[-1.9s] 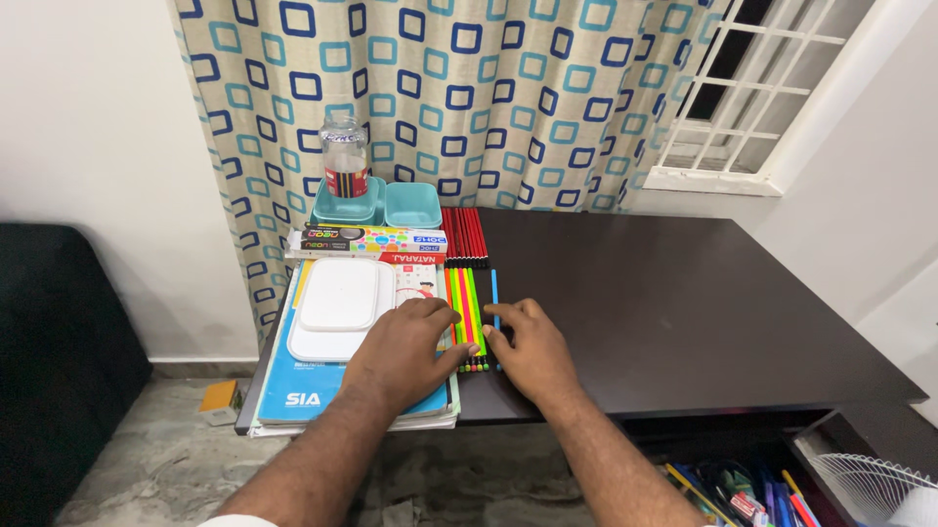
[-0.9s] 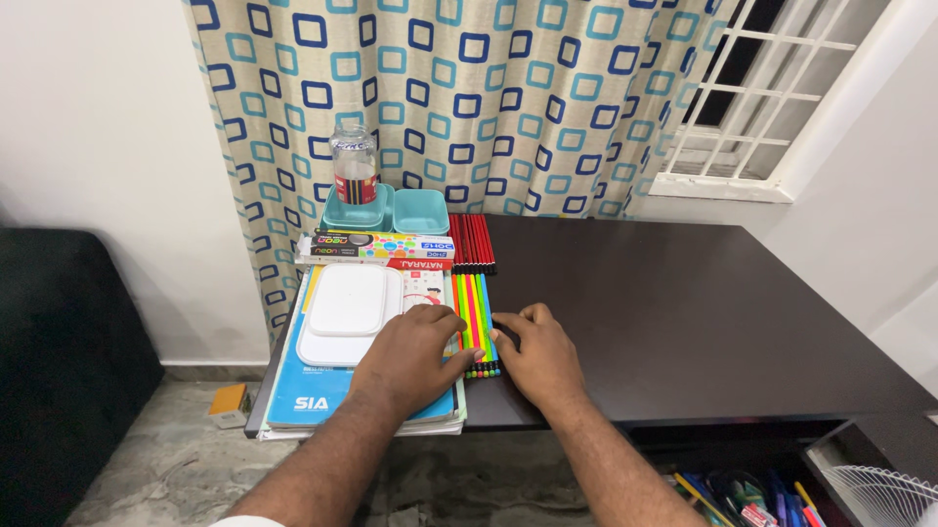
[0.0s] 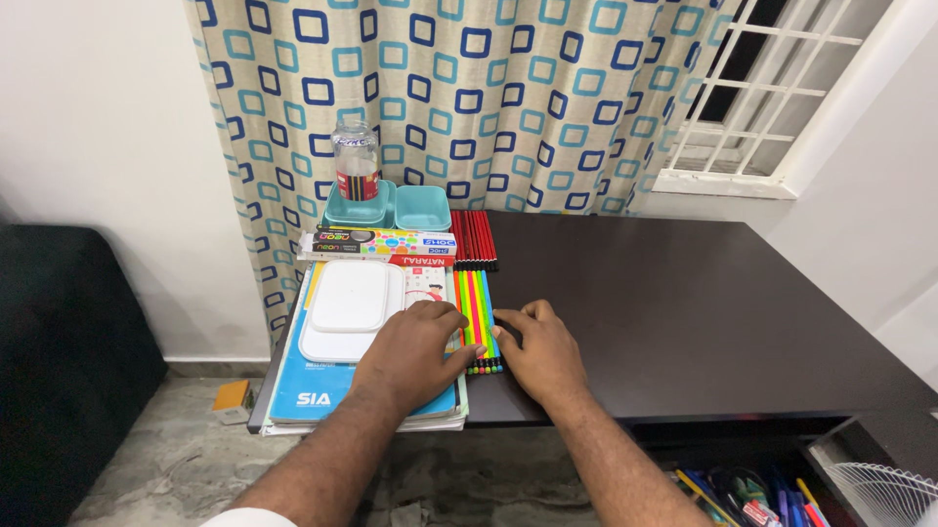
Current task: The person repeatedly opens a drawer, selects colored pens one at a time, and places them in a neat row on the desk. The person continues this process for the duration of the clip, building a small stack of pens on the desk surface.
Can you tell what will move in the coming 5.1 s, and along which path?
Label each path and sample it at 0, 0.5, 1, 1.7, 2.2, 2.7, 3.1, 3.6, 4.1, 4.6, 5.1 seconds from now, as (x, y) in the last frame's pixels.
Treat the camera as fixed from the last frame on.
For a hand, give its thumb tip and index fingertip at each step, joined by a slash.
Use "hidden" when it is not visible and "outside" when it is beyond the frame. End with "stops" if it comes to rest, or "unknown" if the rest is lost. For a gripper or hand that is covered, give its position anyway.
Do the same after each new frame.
orange pencil: (816, 514) (816, 514) (816, 514) (816, 514) (816, 514) (816, 514) outside outside (654, 484) (527, 341) (496, 311)
left hand: (477, 354)/(459, 327) (475, 351)/(459, 327) (472, 354)/(456, 333) (489, 374)/(489, 328) (493, 370)/(491, 319) (494, 367)/(487, 319) (490, 362)/(482, 319) (489, 360)/(476, 315) (487, 361)/(470, 319) stops

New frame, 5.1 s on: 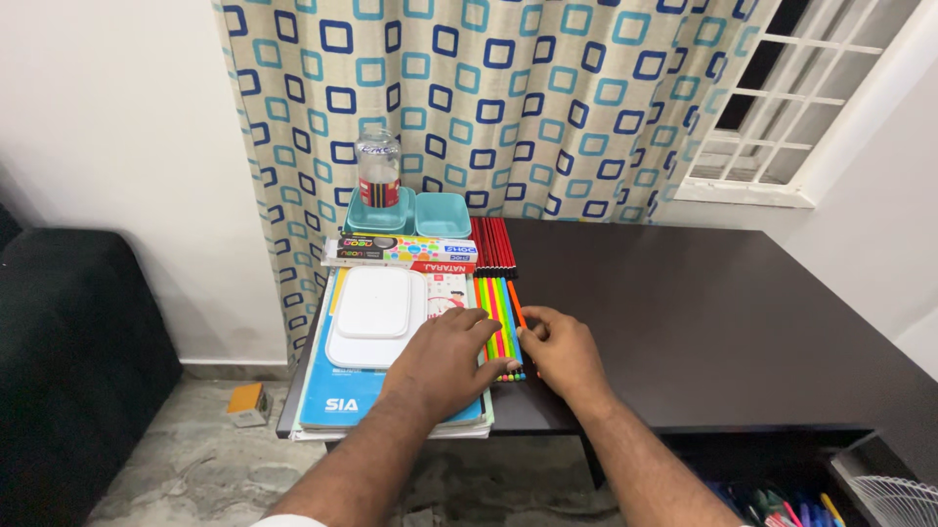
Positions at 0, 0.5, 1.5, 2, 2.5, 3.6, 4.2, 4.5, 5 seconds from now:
pink pencil: (793, 515) (793, 515) (793, 515) (793, 515) (793, 515) outside outside outside (734, 486)
left hand: (514, 366)/(493, 326) (511, 366)/(491, 332) (509, 366)/(491, 328) (504, 366)/(490, 334) (519, 407)/(511, 335) (521, 380)/(509, 328) (515, 379)/(507, 328) (512, 378)/(502, 326) (510, 381)/(495, 327)
right hand: (519, 331)/(523, 311) (526, 319)/(530, 305) (530, 322)/(529, 315) (538, 330)/(537, 323) (593, 461)/(586, 417) outside outside outside outside/(717, 523)

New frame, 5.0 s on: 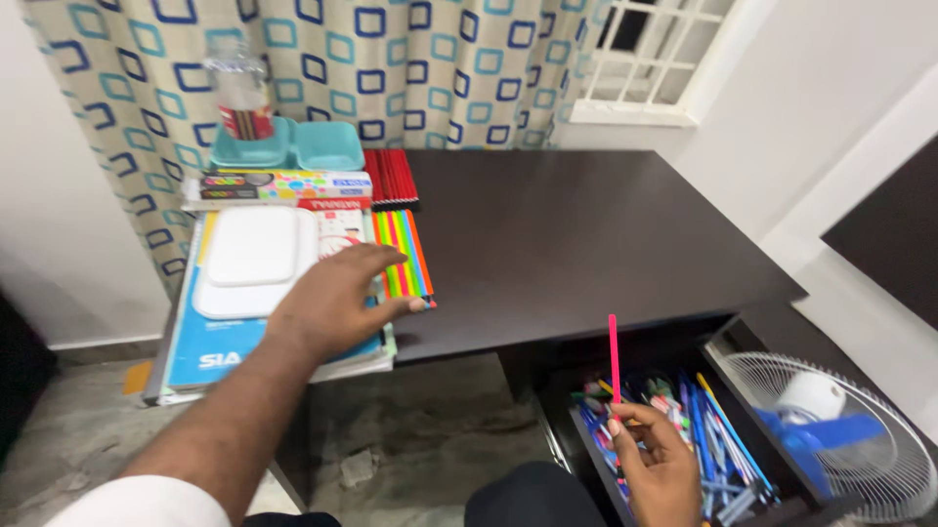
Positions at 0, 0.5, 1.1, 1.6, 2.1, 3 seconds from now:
pink pencil: (614, 366) (438, 257) (399, 236) (402, 244) stops
right hand: (613, 427)/(614, 407) (471, 300)/(473, 273) (429, 264)/(433, 248) (441, 256)/(439, 247) (434, 265)/(435, 261) (433, 268)/(435, 259)

